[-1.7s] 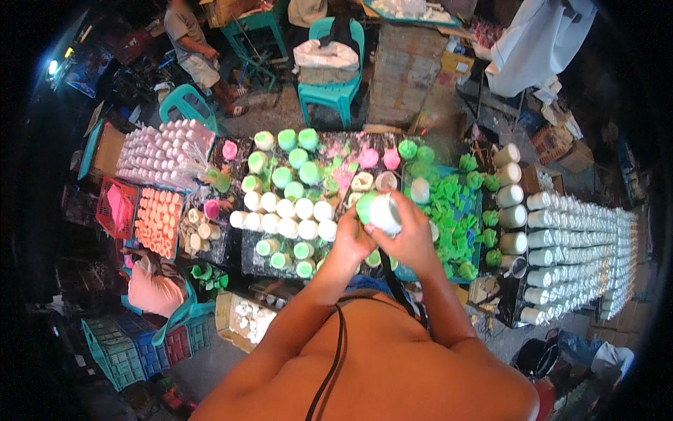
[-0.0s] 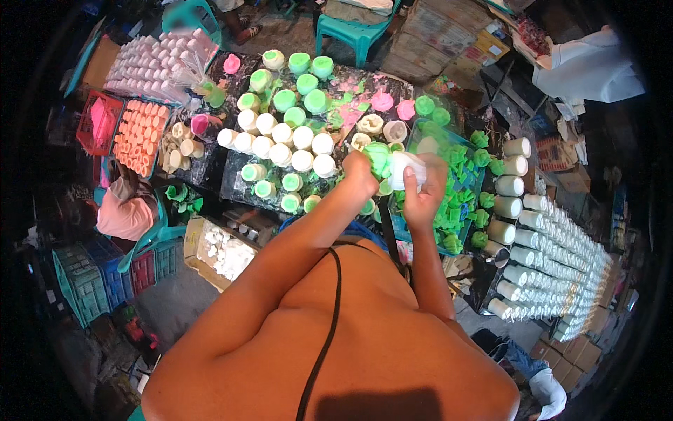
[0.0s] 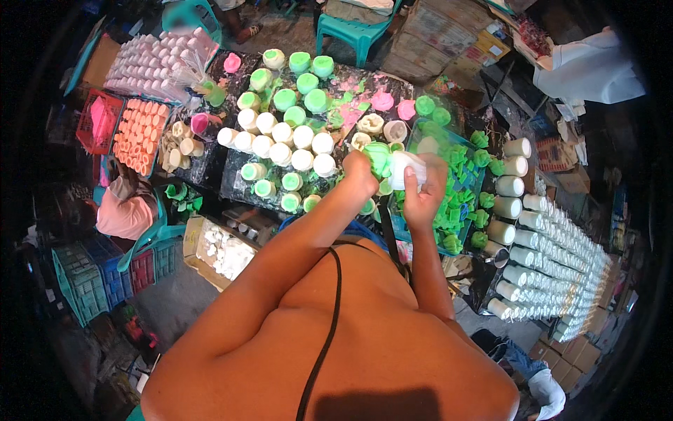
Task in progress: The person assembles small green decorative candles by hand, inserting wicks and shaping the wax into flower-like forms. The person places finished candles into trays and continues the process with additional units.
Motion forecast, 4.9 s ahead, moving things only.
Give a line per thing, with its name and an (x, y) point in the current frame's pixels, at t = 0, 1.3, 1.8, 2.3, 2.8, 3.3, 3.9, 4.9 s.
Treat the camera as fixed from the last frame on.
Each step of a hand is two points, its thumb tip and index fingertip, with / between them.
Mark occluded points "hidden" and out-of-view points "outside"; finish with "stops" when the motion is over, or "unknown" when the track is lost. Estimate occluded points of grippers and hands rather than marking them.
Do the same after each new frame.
green flower candle: (377, 160) (363, 160) (363, 152) (378, 161) (374, 162) (406, 181) (445, 150) (468, 122)
white silicone mold: (407, 171) (463, 175) (444, 181) (456, 173) (422, 195) (389, 215) (380, 206) (371, 156)
left hand: (364, 151)/(374, 144) (350, 153)/(362, 144) (355, 134)/(378, 139) (367, 142)/(391, 154) (368, 154)/(386, 156) (395, 173)/(406, 185) (370, 161)/(389, 182) (339, 150)/(346, 150)
right hand: (408, 169)/(413, 168) (470, 166)/(471, 158) (445, 183)/(443, 168) (423, 171)/(437, 162) (378, 186)/(401, 170) (399, 201)/(417, 151) (433, 166)/(447, 139) (368, 185)/(379, 163)

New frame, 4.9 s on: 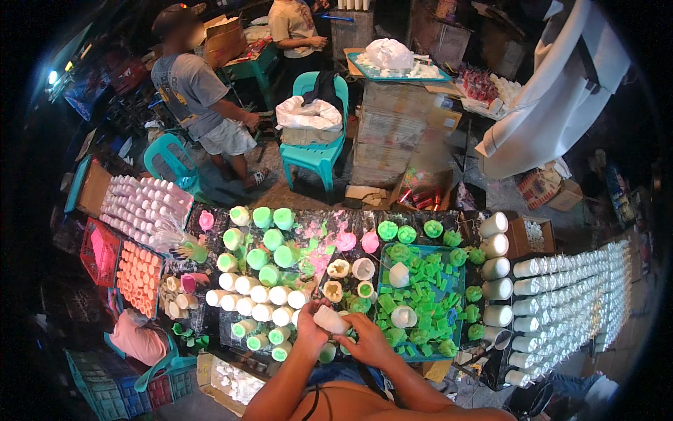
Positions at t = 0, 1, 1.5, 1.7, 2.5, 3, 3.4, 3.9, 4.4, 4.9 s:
white silicone mold: (330, 320) (336, 312) (357, 335) (368, 338) (447, 284) stops
green flower candle: (284, 255) (284, 255) (284, 255) (284, 255) (284, 255) (284, 255) (284, 255) (289, 261) (322, 319) (365, 318)
white silicone mold: (285, 259) (285, 259) (285, 259) (285, 259) (285, 259) (285, 259) (285, 259) (292, 262) (320, 320) (365, 319)
left hand: (313, 302)/(319, 300) (336, 305)/(331, 301) (355, 330)/(350, 318) (363, 337)/(359, 322) (324, 316)/(326, 309) (311, 323)/(312, 317) (296, 343)/(296, 337) (291, 343)/(291, 338) (295, 307)/(302, 297) (345, 299)/(364, 296)
right hand: (338, 339)/(345, 316) (347, 318)/(353, 311) (355, 338)/(370, 324) (376, 335)/(385, 324) (453, 282)/(458, 279) (386, 253)/(391, 241) (303, 268)/(283, 246) (297, 271)/(284, 250) (330, 335)/(320, 298) (392, 311)/(375, 293)

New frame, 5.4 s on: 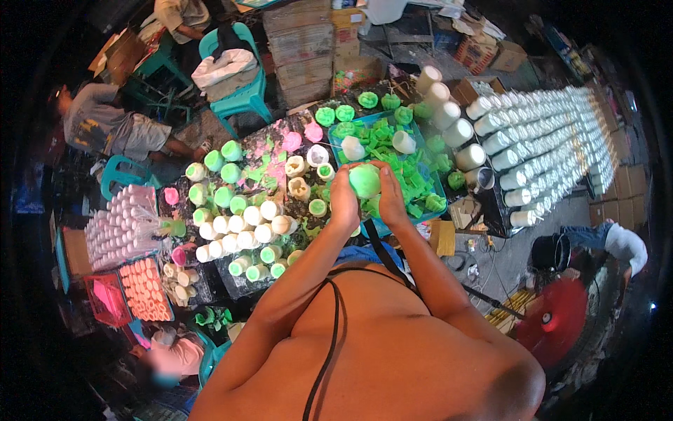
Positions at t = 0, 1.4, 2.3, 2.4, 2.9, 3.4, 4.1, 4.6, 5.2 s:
green flower candle: (365, 181) (390, 180) (388, 169) (386, 168) (370, 167) (359, 177) (357, 178) (357, 185) (368, 189)
white silicone mold: (364, 183) (386, 175) (388, 171) (385, 171) (371, 170) (359, 172) (363, 167) (359, 163) (365, 169)
left hand: (344, 166)/(360, 164) (382, 163)/(385, 172) (360, 161)/(375, 160) (361, 162)/(376, 160) (347, 163)/(362, 158) (331, 170)/(346, 164) (333, 164)/(349, 158) (333, 159)/(347, 153) (340, 157)/(344, 154)
right hand: (385, 167)/(368, 165) (390, 161)/(383, 171) (403, 158)/(387, 154) (401, 157)/(384, 155) (387, 156)/(374, 145) (381, 159)/(366, 157) (378, 154)/(364, 158) (373, 158)/(366, 158) (388, 152)/(380, 152)

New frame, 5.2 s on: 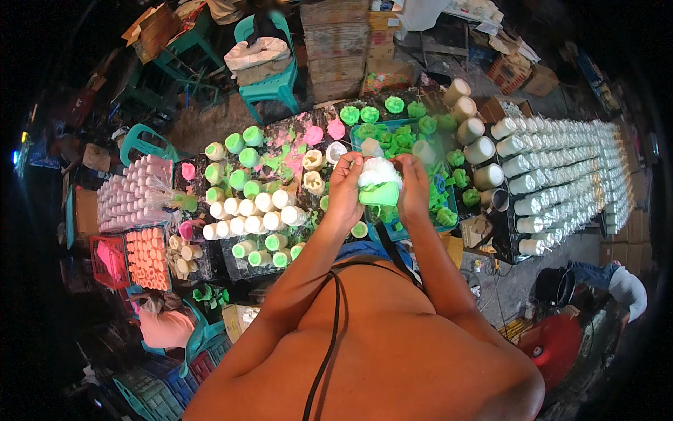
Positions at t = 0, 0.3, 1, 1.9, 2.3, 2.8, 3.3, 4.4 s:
left hand: (356, 158)/(361, 155) (362, 164)/(365, 160) (357, 162)/(377, 158) (381, 181)/(372, 169) (388, 185)/(377, 171) (392, 188)/(386, 172) (383, 176)/(377, 169) (371, 169)/(380, 167)
right hand: (405, 160)/(398, 158) (398, 174)/(394, 165) (386, 186)/(387, 173) (392, 185)/(396, 181) (395, 185)/(398, 179) (397, 177)/(394, 173) (393, 187)/(396, 182) (393, 187)/(396, 181)

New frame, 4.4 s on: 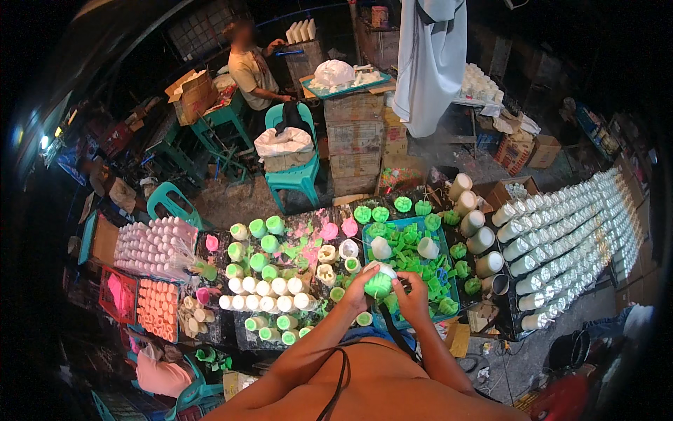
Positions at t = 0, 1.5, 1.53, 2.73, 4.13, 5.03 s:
green flower candle: (377, 284) (378, 289) (377, 289) (357, 277) (366, 263) (365, 266)
left hand: (376, 266)/(385, 264) (370, 258)/(383, 265) (369, 257)/(382, 264) (354, 253)/(383, 256) (364, 259)/(377, 249) (354, 260)/(372, 252)
right hand: (394, 281)/(398, 276) (392, 271)/(395, 265) (392, 271)/(396, 263) (378, 290)/(385, 248) (370, 278)/(389, 244) (373, 279)/(386, 249)

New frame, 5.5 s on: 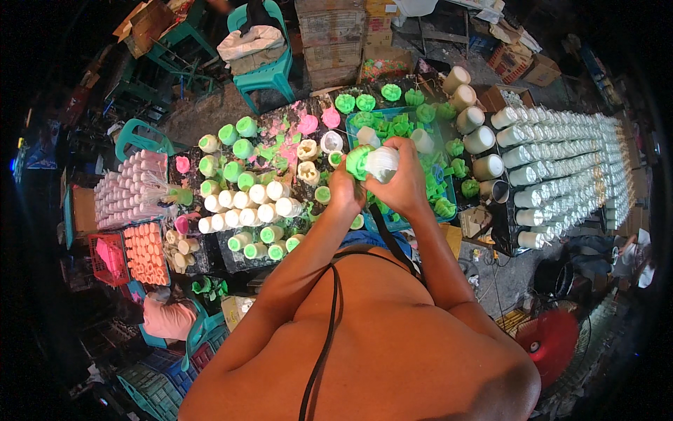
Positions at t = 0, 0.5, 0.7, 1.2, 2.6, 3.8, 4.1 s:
green flower candle: (357, 162) (358, 163) (357, 163) (357, 163) (364, 165) (337, 152) (335, 151)
white silicone mold: (382, 163) (383, 163) (382, 162) (383, 163) (396, 164) (420, 170) (425, 167)
left hand: (344, 155)/(364, 147) (341, 154)/(361, 146) (341, 155)/(361, 147) (342, 155)/(362, 149) (344, 157)/(360, 151) (307, 146)/(330, 136) (313, 143)/(343, 132)
right hand: (374, 175)/(390, 144) (374, 175)/(390, 144) (374, 175)/(390, 144) (375, 175)/(389, 145) (388, 174)/(405, 145) (413, 172)/(420, 157) (438, 164)/(424, 156)

